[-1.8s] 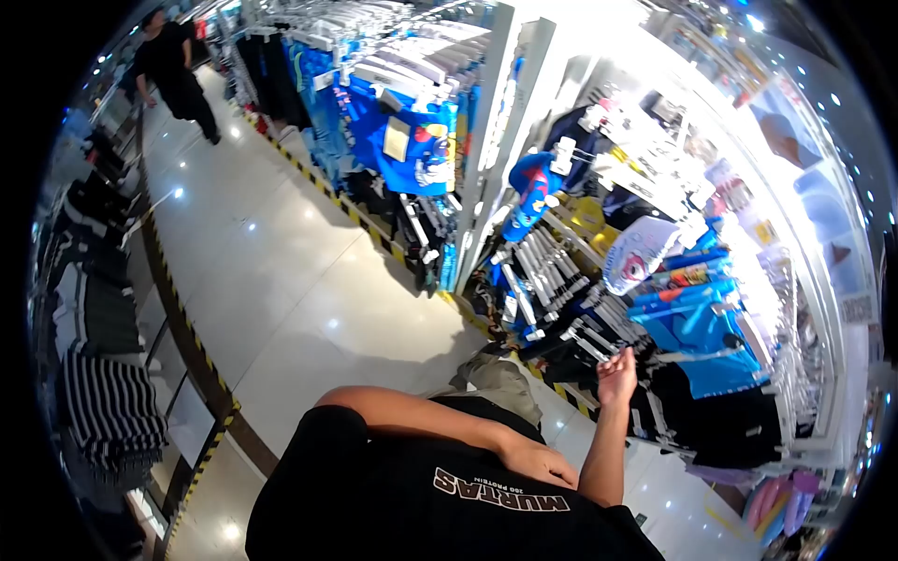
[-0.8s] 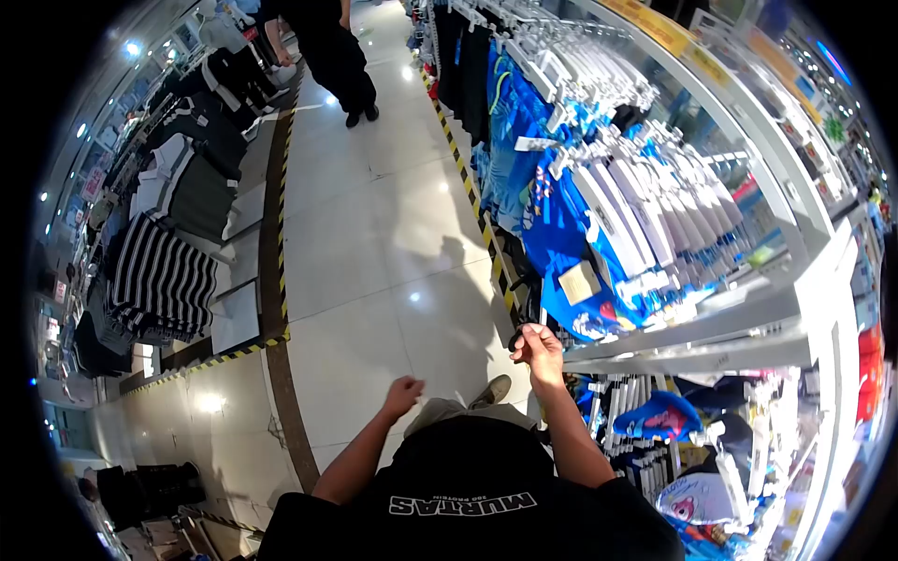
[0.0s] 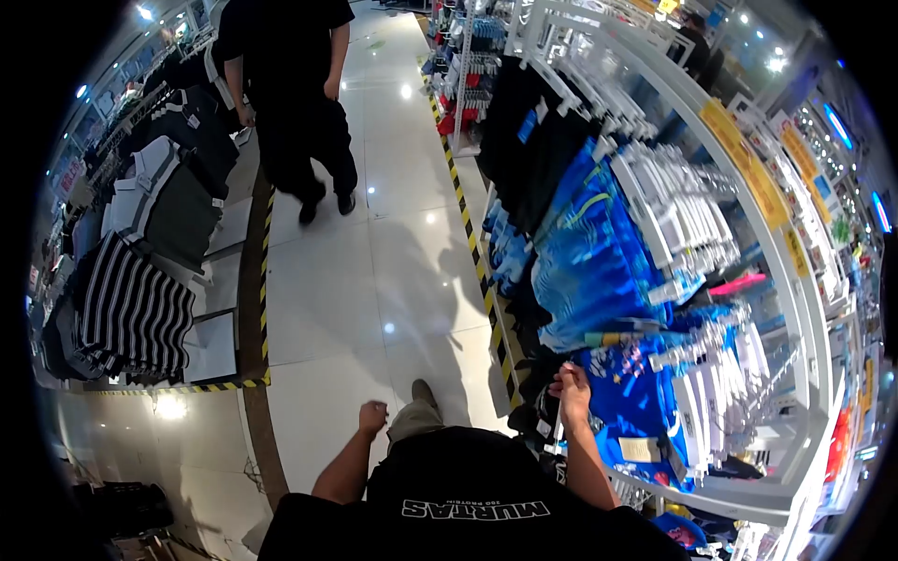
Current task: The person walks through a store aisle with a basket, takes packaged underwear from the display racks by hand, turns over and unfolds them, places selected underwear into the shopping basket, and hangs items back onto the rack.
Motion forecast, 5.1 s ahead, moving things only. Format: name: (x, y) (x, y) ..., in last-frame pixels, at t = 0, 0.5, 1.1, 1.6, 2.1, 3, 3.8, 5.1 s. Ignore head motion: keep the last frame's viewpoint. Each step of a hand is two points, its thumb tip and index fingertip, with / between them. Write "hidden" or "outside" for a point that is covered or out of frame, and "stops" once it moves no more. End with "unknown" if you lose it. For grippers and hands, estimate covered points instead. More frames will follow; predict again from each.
left hand: (385, 405)/(387, 408) (368, 343)/(368, 350) (358, 232)/(360, 237) (374, 195)/(373, 200) (408, 90)/(407, 94) (475, 83)/(473, 87) (563, 96)/(556, 97) (689, 116)/(689, 118)
right hand: (565, 368)/(564, 365) (509, 294)/(510, 297) (478, 126)/(479, 127) (482, 118)/(483, 122) (457, 84)/(460, 92) (541, 118)/(540, 124) (585, 127)/(581, 131) (638, 164)/(634, 165)

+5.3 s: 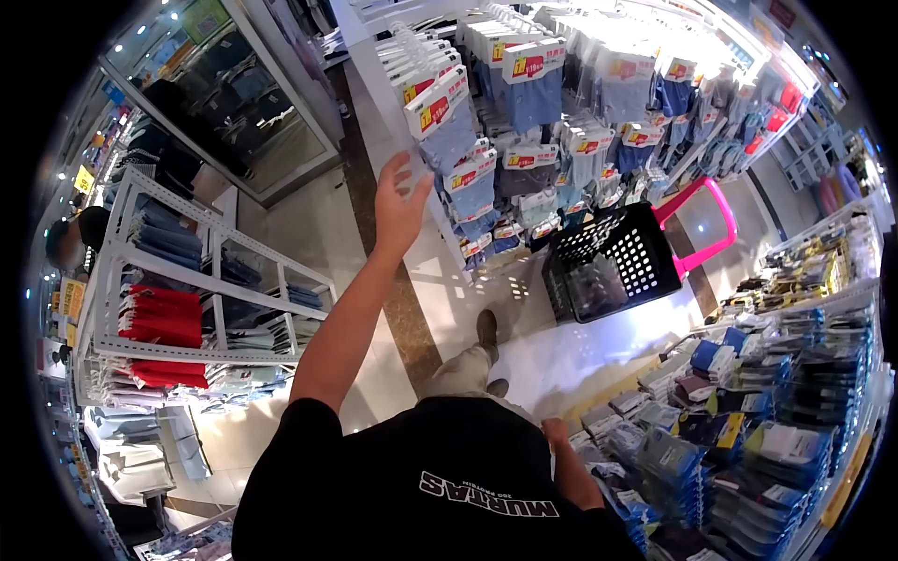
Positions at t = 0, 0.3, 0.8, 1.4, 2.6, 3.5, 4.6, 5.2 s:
lavender-blue underwear pack: (443, 119) (459, 111) (488, 125) (567, 173) (572, 174) (549, 175) (541, 170) (446, 105)
left hand: (429, 179)/(408, 159) (458, 126)/(447, 120) (465, 132)/(462, 122) (543, 176)/(546, 168) (496, 110)/(516, 124) (529, 157)/(540, 158) (532, 200)/(526, 168) (434, 113)/(426, 106)
right hand: (541, 421)/(542, 427) (559, 404)/(559, 411) (553, 217)/(550, 219) (581, 178)/(577, 170) (593, 179)/(583, 170) (585, 190)/(562, 182) (560, 173)/(559, 170) (528, 178)/(532, 167)

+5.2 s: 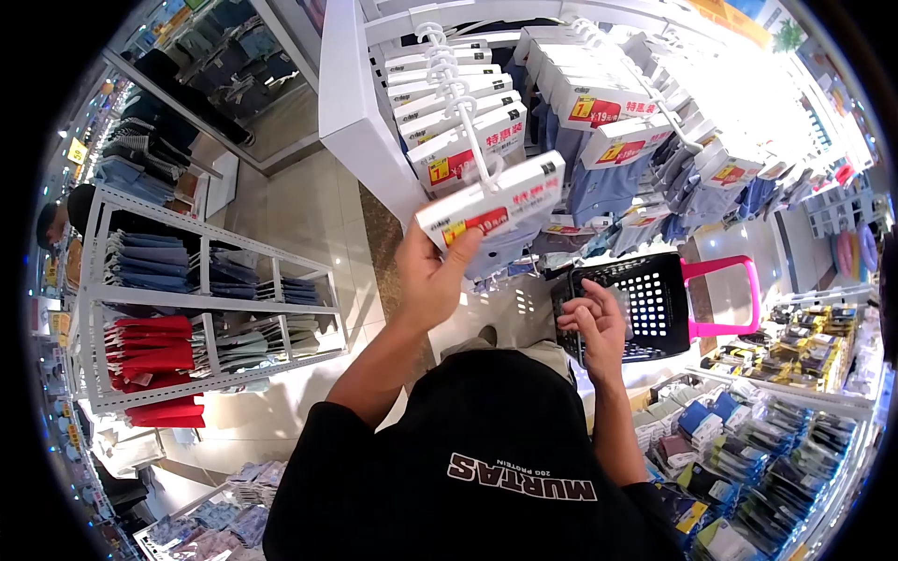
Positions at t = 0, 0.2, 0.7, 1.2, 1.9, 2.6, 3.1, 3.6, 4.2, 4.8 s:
lavender-blue underwear pack: (495, 217) (502, 219) (491, 205) (481, 206) stops
medium blue underwear pack: (615, 165) (615, 165) (615, 165) (637, 187) (566, 317) (587, 305) (568, 306) (571, 311) (591, 290) (623, 247)
left hand: (477, 235)/(464, 209) (479, 222)/(466, 196) (485, 250)/(474, 226) (516, 306)/(515, 292) (554, 321)/(568, 331) (570, 303)/(585, 297) (586, 319)/(583, 303) (564, 302)/(570, 296) (570, 312)/(558, 271) (621, 259)/(615, 237)
right hand: (578, 308)/(583, 283) (578, 307)/(583, 283) (654, 170)/(703, 143) (699, 186)/(689, 168) (615, 326)/(625, 299) (624, 312)/(607, 303) (589, 322)/(588, 311) (601, 321)/(593, 310) (598, 314)/(618, 289) (578, 319)/(606, 286)

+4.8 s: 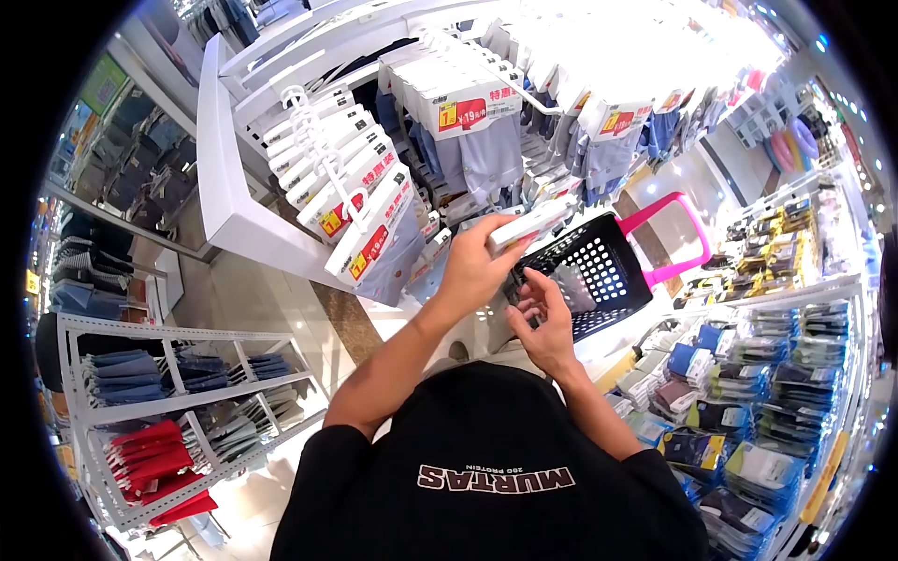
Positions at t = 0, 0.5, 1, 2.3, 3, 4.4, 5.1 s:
medium blue underwear pack: (530, 230) (531, 151) (498, 152) stops
dark gray underwear pack: hidden hidden hidden (555, 279) (541, 297) (548, 270) (528, 269)
left hand: (527, 243)/(517, 224) (524, 137)/(512, 131) (488, 209)/(464, 189) (565, 314)/(556, 297) (539, 290)/(541, 283) (492, 298)/(485, 291) (532, 270)/(518, 259)
right hand: (509, 313)/(526, 272) (521, 323)/(535, 289) (496, 332)/(501, 305) (567, 289)/(562, 284) (564, 281)/(547, 287) (572, 284)/(560, 258) (543, 298)/(536, 262)

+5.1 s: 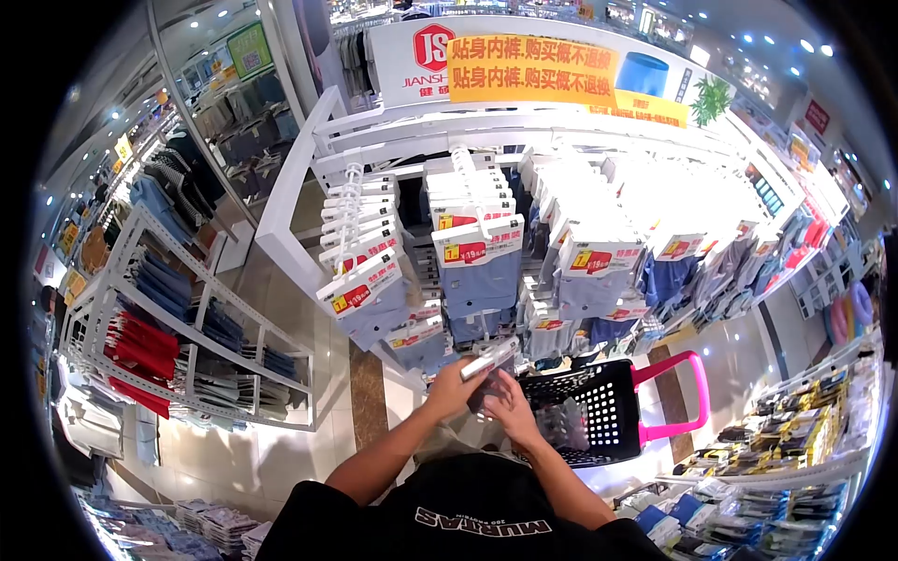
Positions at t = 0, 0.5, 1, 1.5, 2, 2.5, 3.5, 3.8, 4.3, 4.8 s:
dark gray underwear pack: (488, 374) (484, 367) (488, 371) (480, 336) stops
light blue underwear pack: (420, 342) (420, 342) (420, 342) (420, 342) (420, 342) (427, 337) (497, 407) (505, 409) (513, 401) (516, 398)
left hand: (486, 374)/(481, 361) (479, 357)/(477, 350) (484, 363)/(484, 355) (476, 338)/(464, 335) (422, 383)/(399, 367) (417, 356)/(405, 346) (475, 414)/(472, 405) (477, 406)/(492, 401) (480, 403)/(492, 394) (509, 407)/(511, 407)
right hand: (488, 402)/(501, 372) (506, 411)/(515, 390) (497, 411)/(508, 391) (497, 416)/(505, 397) (487, 412)/(493, 395) (490, 411)/(496, 396) (500, 415)/(498, 405) (519, 409)/(509, 399) (539, 401)/(537, 389) (515, 415)/(527, 392)

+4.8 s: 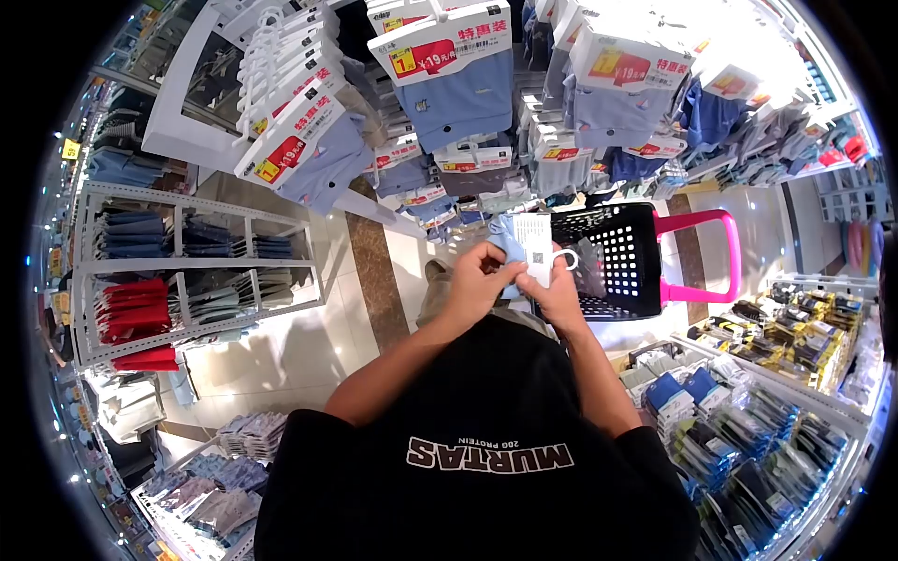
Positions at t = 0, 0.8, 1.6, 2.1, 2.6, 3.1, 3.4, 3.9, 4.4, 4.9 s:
light blue underwear pack: (523, 248) (508, 251) (412, 231) (399, 193) (396, 185) stops
pale gray-blue underwear pack: (563, 167) (563, 167) (563, 167) (563, 167) (553, 158) (600, 189) (563, 257) (536, 262) (526, 268) (533, 253)
left hand: (514, 262)/(516, 262) (486, 257)/(475, 242) (389, 224)/(393, 215) (377, 196)/(378, 189) (413, 250)/(398, 242) (466, 260)/(469, 256) (504, 245)/(522, 249) (507, 254)/(518, 244) (516, 264)/(516, 247) (492, 241)/(497, 237)
right hand: (523, 272)/(536, 241) (533, 258)/(533, 243) (484, 286)/(490, 250) (560, 199)/(569, 184) (561, 133)/(571, 135) (592, 199)/(606, 175) (621, 263)/(588, 242) (572, 268)/(570, 253) (534, 281)/(544, 251) (559, 261)/(559, 245)

